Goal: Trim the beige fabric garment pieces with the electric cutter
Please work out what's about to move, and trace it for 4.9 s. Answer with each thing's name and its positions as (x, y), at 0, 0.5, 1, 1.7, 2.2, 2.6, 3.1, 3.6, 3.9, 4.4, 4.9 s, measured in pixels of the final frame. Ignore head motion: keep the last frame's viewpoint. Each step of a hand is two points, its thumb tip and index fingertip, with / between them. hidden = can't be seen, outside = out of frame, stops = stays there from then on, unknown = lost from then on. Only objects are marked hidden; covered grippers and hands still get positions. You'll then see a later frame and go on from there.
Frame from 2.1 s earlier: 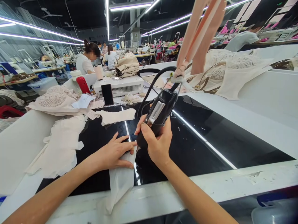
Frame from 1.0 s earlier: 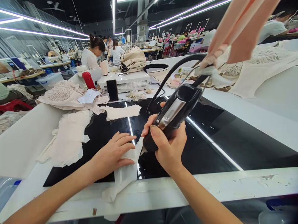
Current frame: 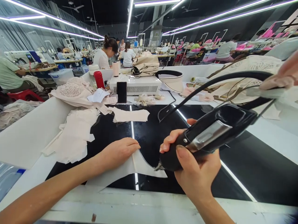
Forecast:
black handheld electric cutter: (210, 135) (222, 140) (177, 110) (173, 113) (176, 116) (187, 117) (182, 119) (185, 122) (185, 125) (223, 136) (217, 142)
left hand: (131, 148)/(140, 149) (129, 152)/(137, 153) (129, 154)/(137, 153) (129, 153)/(137, 153) (128, 153)/(137, 155) (136, 158)/(140, 157) (134, 161)/(139, 163) (132, 162)/(139, 164) (132, 162)/(138, 164) (140, 168)/(145, 168) (143, 174)/(146, 174)
right hand: (175, 142)/(187, 123) (179, 145)/(192, 126) (149, 116)/(160, 112) (147, 117)/(157, 113) (148, 121)/(159, 115) (156, 123)/(167, 118) (151, 126)/(164, 119) (154, 127)/(166, 121) (153, 131)/(165, 126) (182, 141)/(194, 133) (180, 148)/(194, 141)

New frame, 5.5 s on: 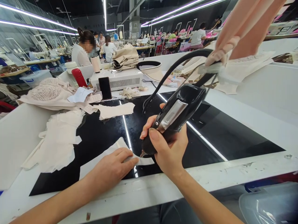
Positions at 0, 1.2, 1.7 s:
black handheld electric cutter: (174, 116) (164, 107) (193, 89)
pale beige fabric panel: (114, 159) (114, 156) (122, 152)
left hand: (130, 164)/(137, 162) (130, 158)/(135, 157) (125, 124)/(126, 126)
right hand: (145, 126)/(157, 121) (139, 116)/(148, 110) (132, 143)/(127, 133)

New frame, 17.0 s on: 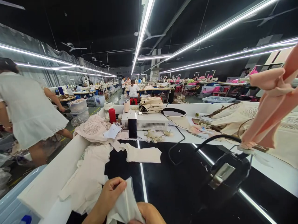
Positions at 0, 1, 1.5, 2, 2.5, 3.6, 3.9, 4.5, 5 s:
black handheld electric cutter: (226, 175) (226, 175) (226, 175) (226, 175) (222, 176) (213, 204) (211, 204) stops
pale beige fabric panel: (125, 207) (143, 198) (146, 203) (146, 205) (146, 204) (139, 199) (139, 200) (140, 200) (140, 198)
left hand: (128, 180)/(123, 192) outside/(162, 211) (148, 204)/(153, 202) (133, 188)/(133, 195) (138, 192)/(142, 191) (162, 223)/outside (163, 223)/outside (161, 219)/(166, 221) (159, 222)/outside
right hand: outside (172, 189)/(152, 174) (172, 210)/(152, 201) outside (198, 176)/(208, 161) (189, 200)/(197, 182) (188, 200)/(197, 183) (187, 202)/(195, 184) (186, 202)/(195, 185)

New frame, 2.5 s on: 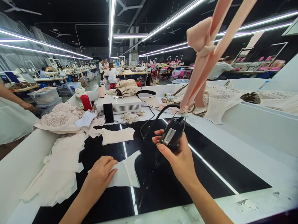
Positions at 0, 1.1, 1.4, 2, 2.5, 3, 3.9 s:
black handheld electric cutter: (170, 137) (162, 159) (160, 160) (159, 161) (159, 160) (158, 160) (159, 157)
left hand: (113, 166)/(117, 165) (133, 182)/(137, 186) (134, 182)/(137, 186) (133, 179)/(136, 179) (131, 182)/(139, 184) (127, 183)/(137, 184) (125, 182)/(136, 185)
right hand: (155, 142)/(164, 128) (146, 161)/(154, 146) (145, 161)/(154, 146) (144, 163)/(151, 148) (144, 163)/(152, 149) (143, 162)/(151, 149) (144, 158)/(153, 146)

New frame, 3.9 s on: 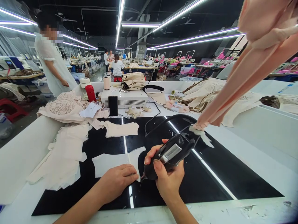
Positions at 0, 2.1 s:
black handheld electric cutter: (170, 155) (158, 157)
pale beige fabric panel: (118, 163) (113, 167)
right hand: (152, 155)/(163, 143) (142, 160)/(151, 150)

